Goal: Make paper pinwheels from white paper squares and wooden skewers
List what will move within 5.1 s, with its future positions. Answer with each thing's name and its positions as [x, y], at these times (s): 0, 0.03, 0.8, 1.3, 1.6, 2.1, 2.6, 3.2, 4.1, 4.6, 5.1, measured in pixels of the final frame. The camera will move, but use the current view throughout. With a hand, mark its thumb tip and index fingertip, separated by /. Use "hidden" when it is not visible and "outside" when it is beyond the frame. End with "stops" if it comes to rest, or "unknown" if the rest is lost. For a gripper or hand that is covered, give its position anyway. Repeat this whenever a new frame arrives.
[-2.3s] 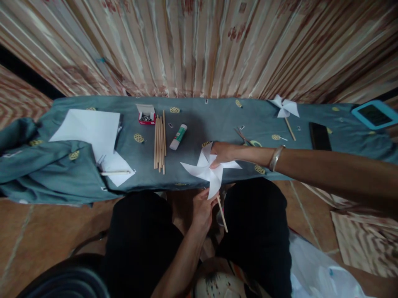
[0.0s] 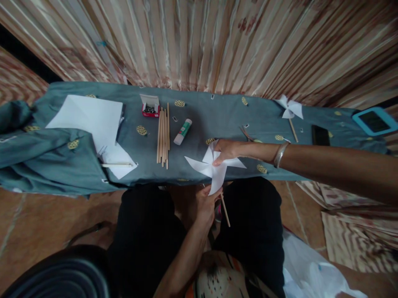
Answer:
white paper pinwheel on a wooden stick: [215, 166] [214, 166] [215, 167] [220, 156] [219, 117] [210, 95] [217, 87] [217, 88] [226, 93] [234, 96] [250, 109]
left hand: [227, 188]/[221, 186] [227, 187]/[221, 186] [226, 188]/[221, 186] [233, 185]/[223, 181] [231, 150]/[219, 145] [220, 121]/[212, 117] [214, 124]/[208, 123] [215, 127]/[211, 128] [222, 131]/[217, 132] [225, 134]/[218, 134] [230, 142]/[225, 139]
right hand: [214, 165]/[217, 163] [214, 165]/[217, 163] [213, 165]/[215, 163] [223, 136]/[235, 148] [253, 117]/[243, 123] [200, 149]/[200, 154] [201, 138]/[199, 144] [247, 102]/[240, 108] [251, 102]/[246, 108] [256, 99]/[247, 105] [256, 107]/[251, 108]

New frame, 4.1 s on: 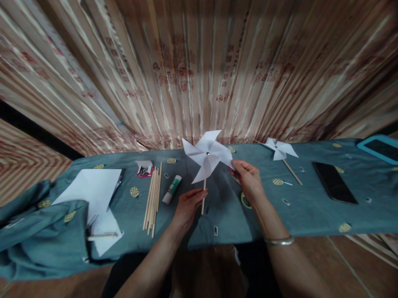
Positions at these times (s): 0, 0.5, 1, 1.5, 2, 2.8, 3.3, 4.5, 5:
white paper pinwheel on a wooden stick: [207, 155] [214, 157] [231, 167] [228, 167] [225, 165] [213, 157] [214, 157] [230, 170] [229, 169]
left hand: [208, 192]/[206, 190] [210, 194]/[207, 192] [217, 202]/[214, 198] [217, 203]/[214, 199] [216, 201]/[213, 196] [210, 193]/[208, 189] [211, 193]/[208, 189] [216, 205]/[213, 200] [216, 204]/[213, 200]
right hand: [230, 161]/[230, 164] [233, 160]/[229, 162] [234, 168]/[233, 166] [231, 167]/[231, 167] [227, 166]/[225, 165] [225, 170]/[225, 173] [219, 176]/[217, 179] [237, 167]/[238, 167] [232, 168]/[231, 168]

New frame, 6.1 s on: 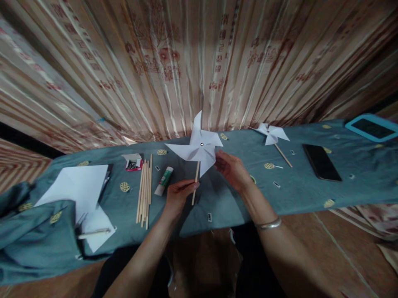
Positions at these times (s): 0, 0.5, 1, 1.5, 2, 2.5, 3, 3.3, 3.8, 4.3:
white paper pinwheel on a wooden stick: [201, 147] [202, 147] [201, 147] [201, 147] [213, 153] [213, 153] [218, 158] [216, 156] [213, 154] [206, 149]
left hand: [199, 184]/[197, 181] [201, 185]/[198, 181] [202, 184]/[199, 181] [200, 185]/[198, 182] [204, 190]/[201, 186] [203, 189]/[201, 186] [205, 193]/[204, 191] [207, 193]/[205, 190] [209, 191]/[206, 188] [204, 187]/[202, 183]
right hand: [217, 151]/[217, 157] [214, 155]/[216, 158] [206, 161]/[208, 164] [230, 147]/[229, 154] [224, 152]/[225, 158] [223, 153]/[225, 158] [220, 158]/[219, 157] [218, 156]/[217, 154] [214, 153]/[213, 152] [219, 149]/[215, 154]

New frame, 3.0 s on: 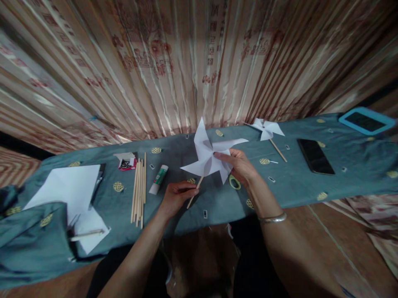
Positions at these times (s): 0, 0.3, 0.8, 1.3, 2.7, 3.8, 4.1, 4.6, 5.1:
white paper pinwheel on a wooden stick: [212, 155] [210, 153] [207, 151] [200, 147] [194, 145] [206, 153] [203, 151] [200, 150] [201, 149]
left hand: [200, 191]/[199, 188] [202, 190]/[200, 187] [203, 189]/[201, 186] [199, 185]/[196, 181] [196, 182]/[195, 179] [196, 191]/[195, 187] [196, 190]/[195, 187] stops
right hand: [214, 155]/[213, 154] [212, 153]/[211, 150] [208, 150]/[207, 149] [212, 146]/[209, 151] [198, 157]/[198, 165] [218, 148]/[220, 153] [215, 151]/[216, 154] [210, 154]/[210, 156] [201, 158]/[204, 163]

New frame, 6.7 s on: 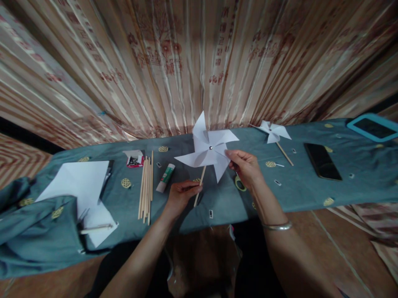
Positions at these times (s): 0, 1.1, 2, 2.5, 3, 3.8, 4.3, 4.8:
white paper pinwheel on a wooden stick: [210, 150] [204, 148] [203, 147] [208, 148] [206, 148] [204, 148] [207, 149] [210, 145]
right hand: [225, 152]/[226, 156] [214, 159]/[215, 163] [216, 159]/[214, 168] [226, 153]/[225, 155] [221, 156]/[221, 159] [211, 163]/[212, 167] [202, 167]/[206, 176] [201, 175]/[202, 177]

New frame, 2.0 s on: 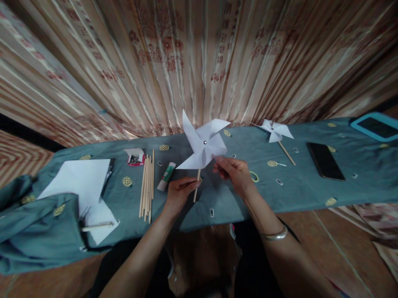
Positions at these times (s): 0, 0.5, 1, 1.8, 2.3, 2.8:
left hand: [201, 183]/[200, 179] [204, 185]/[202, 182] [203, 185]/[201, 181] [204, 184]/[202, 180] [204, 185]/[202, 181] [209, 184]/[206, 180]
right hand: [218, 157]/[216, 167] [227, 152]/[226, 153] [223, 155]/[223, 158] [213, 161]/[214, 166] [203, 166]/[207, 174] [202, 174]/[203, 176]

